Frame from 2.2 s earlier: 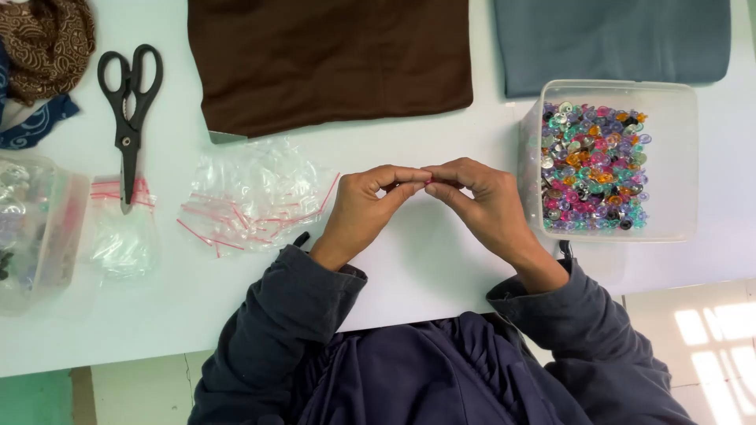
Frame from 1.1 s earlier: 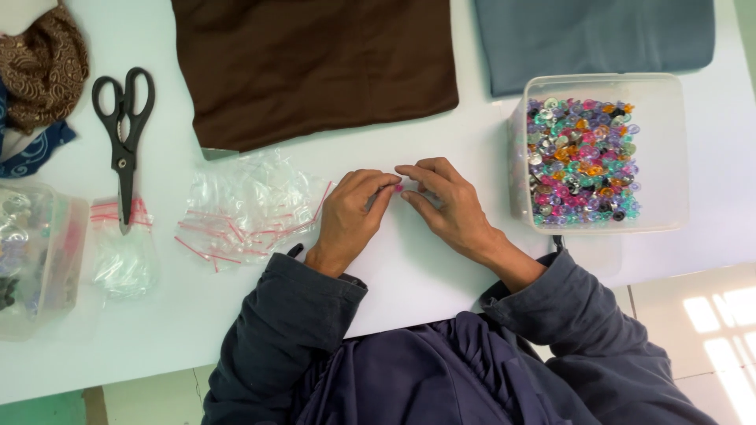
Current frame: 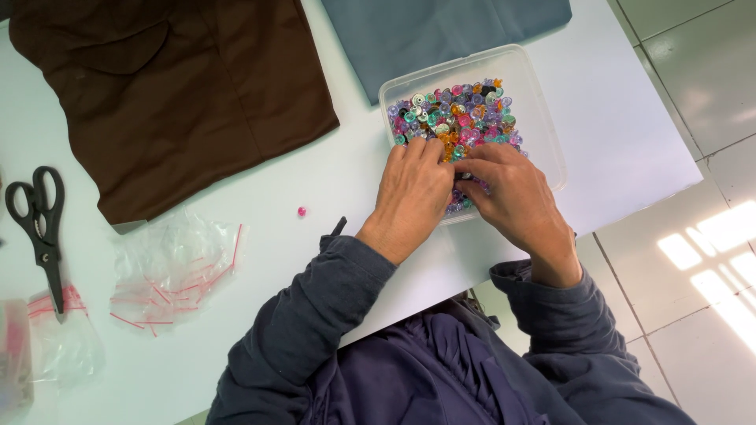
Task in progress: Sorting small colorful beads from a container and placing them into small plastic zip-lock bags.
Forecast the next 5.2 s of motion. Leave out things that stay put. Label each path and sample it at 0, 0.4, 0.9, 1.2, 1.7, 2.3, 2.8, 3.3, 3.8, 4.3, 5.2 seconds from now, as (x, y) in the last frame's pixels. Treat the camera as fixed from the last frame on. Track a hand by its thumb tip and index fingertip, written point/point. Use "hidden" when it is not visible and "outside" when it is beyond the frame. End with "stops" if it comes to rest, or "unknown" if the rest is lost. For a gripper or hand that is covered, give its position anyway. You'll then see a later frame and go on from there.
pink translucent button: hidden hidden (444, 181) (381, 204) (343, 206) (310, 208) stops
pink translucent button: hidden hidden hidden hidden hidden hidden hidden hidden hidden (453, 183) (314, 200)
left hand: (441, 187)/(438, 182) (434, 184)/(433, 177) (433, 191)/(430, 176) (373, 216)/(371, 205) (283, 222)/(280, 210) (296, 218)/(290, 205) (294, 220)/(286, 205) (385, 202)/(386, 192) (449, 180)/(450, 183) (443, 188)/(443, 175) (303, 223)/(293, 204)
right hand: (464, 186)/(459, 171) (460, 193)/(457, 177) (445, 188)/(440, 175) (373, 215)/(364, 200) (295, 211)/(288, 201) (309, 216)/(288, 196) (307, 221)/(285, 197) (405, 205)/(395, 195) (471, 192)/(469, 180) (453, 186)/(449, 176) (306, 210)/(304, 198)

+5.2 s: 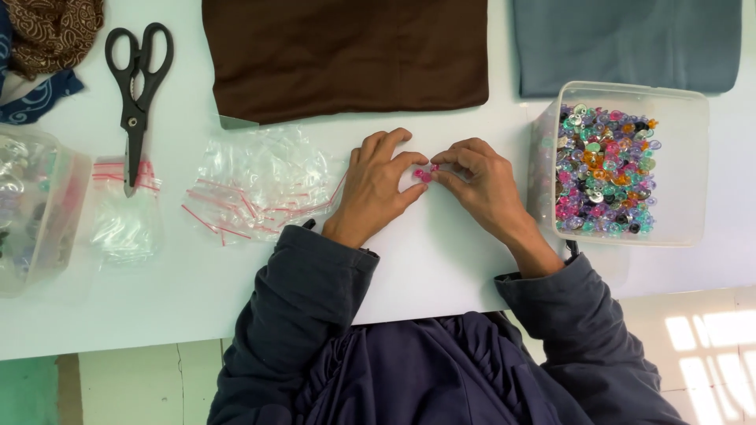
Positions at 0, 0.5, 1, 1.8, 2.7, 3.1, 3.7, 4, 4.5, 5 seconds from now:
pink translucent button: hidden hidden hidden hidden (596, 200) (500, 185) (457, 183) (442, 182) (436, 182) (436, 182)
left hand: (422, 187)/(422, 165) (421, 186)/(416, 171) (423, 183)/(419, 170) (587, 208)/(591, 200) (599, 208)/(601, 196) (510, 200)/(513, 188) (431, 194)/(431, 173) (432, 189)/(431, 176) (440, 181)/(441, 164) (576, 207)/(582, 206)
right hand: (435, 175)/(437, 163) (432, 175)/(432, 164) (435, 177)/(429, 160) (627, 211)/(623, 202) (617, 208)/(620, 201) (510, 196)/(515, 189) (452, 186)/(455, 181) (449, 186)/(451, 178) (460, 189)/(460, 176) (602, 213)/(606, 204)

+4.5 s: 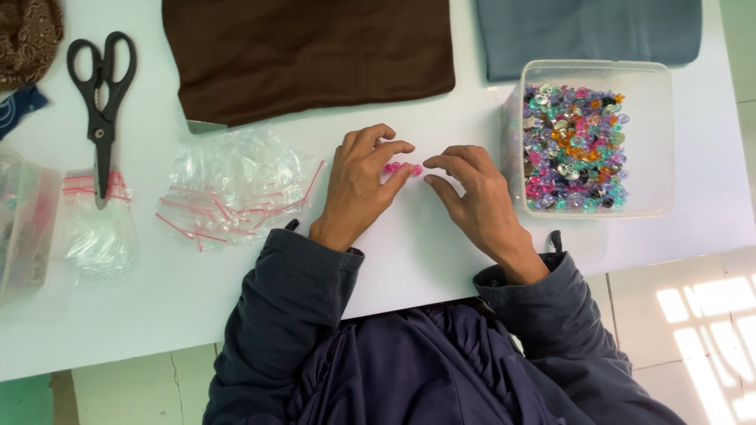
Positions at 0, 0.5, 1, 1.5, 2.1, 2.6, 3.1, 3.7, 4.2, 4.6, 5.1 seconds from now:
pink translucent button: hidden hidden hidden (553, 177) (407, 189) (394, 184) (390, 178) stops
left hand: (411, 167)/(410, 151) (545, 182)/(550, 181) (538, 182)/(539, 182) (551, 183)/(546, 175) (386, 191)/(391, 174) (387, 191)/(385, 164) (389, 184)/(387, 162) (544, 177)/(545, 177) (522, 179)/(525, 179) (542, 173)/(535, 174) (561, 176)/(556, 159)
right hand: (431, 174)/(429, 161) (572, 187)/(575, 178) (554, 189)/(558, 181) (565, 175)/(562, 172) (415, 190)/(413, 182) (400, 181)/(400, 178) (414, 178)/(413, 175) (559, 174)/(564, 166) (544, 188)/(547, 177) (552, 174)/(554, 167) (566, 168)/(565, 156)

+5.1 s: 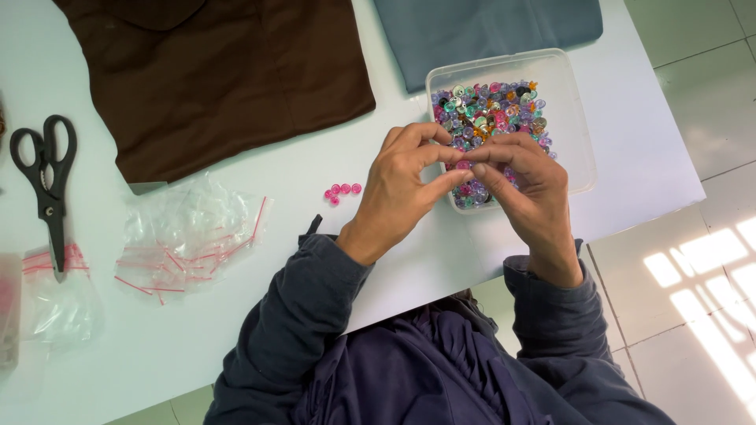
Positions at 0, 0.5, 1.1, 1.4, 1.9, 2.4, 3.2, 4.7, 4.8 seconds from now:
pink translucent button: (462, 163) (367, 206) (344, 203) (343, 202) (343, 202) (343, 202) hidden hidden hidden
pink translucent button: hidden hidden hidden hidden hidden hidden (427, 177) (344, 190) (344, 190)
left hand: (467, 173)/(460, 158) (370, 209)/(360, 202) (338, 211)/(322, 182) (342, 212)/(326, 184) (407, 180)/(409, 172) (458, 173)/(461, 175) (418, 170)/(418, 172) (332, 206)/(325, 188) (333, 207)/(324, 187)
right hand: (471, 165)/(469, 154) (364, 208)/(366, 199) (345, 203)/(347, 197) (345, 197)/(345, 191) (462, 169)/(464, 161) (473, 186)/(478, 177) (431, 183)/(431, 170) (353, 198)/(348, 179) (352, 198)/(348, 178)

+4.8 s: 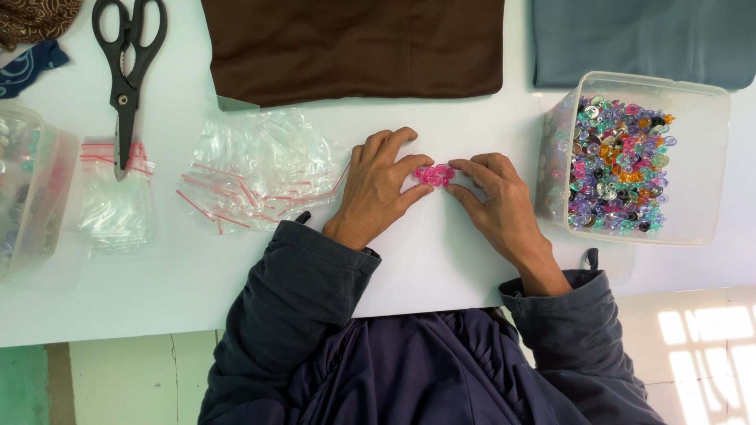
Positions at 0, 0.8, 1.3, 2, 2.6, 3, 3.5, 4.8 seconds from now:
pink translucent button: hidden hidden hidden (517, 197) (450, 183) (447, 181) hidden hidden
left hand: (429, 188)/(427, 165) (579, 168)/(575, 164) (561, 164)/(568, 161) (517, 193)/(517, 189) (441, 193)/(442, 165) (442, 191)/(441, 166) (380, 189)/(382, 172) (198, 217)/(189, 201)
right hand: (453, 185)/(456, 163) (578, 188)/(577, 176) (575, 175)/(586, 171) (517, 203)/(527, 192) (456, 189)/(453, 180) (455, 186)/(455, 178) (436, 180)/(435, 175) (236, 202)/(231, 196)

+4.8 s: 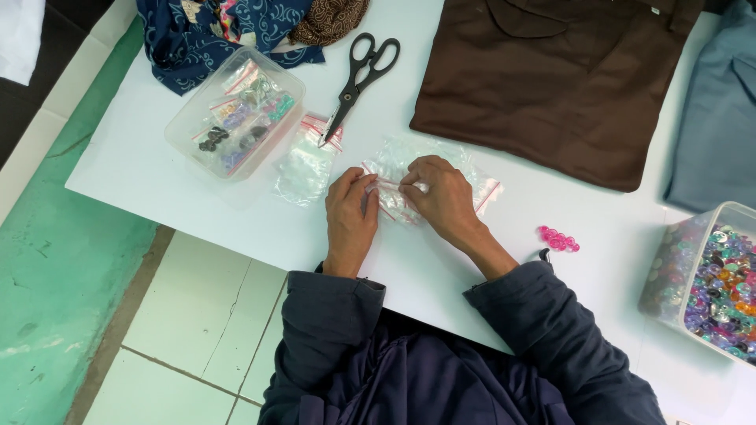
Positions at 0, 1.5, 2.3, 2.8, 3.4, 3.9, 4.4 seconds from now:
small clear zip-lock bag: (389, 187) (579, 209) (572, 217) (567, 217) (563, 216) (563, 223) (564, 224)
left hand: (375, 189)/(374, 176) (587, 210)/(576, 204) (583, 231)/(593, 203) (581, 236)/(582, 211) (582, 223)/(580, 203) (581, 232)/(581, 209) (583, 235)/(585, 213)
right hand: (407, 189)/(406, 184) (592, 222)/(592, 218) (571, 231)/(573, 219) (564, 236)/(566, 219) (592, 247)/(594, 233) (589, 232)/(599, 219) (600, 234)/(597, 215)

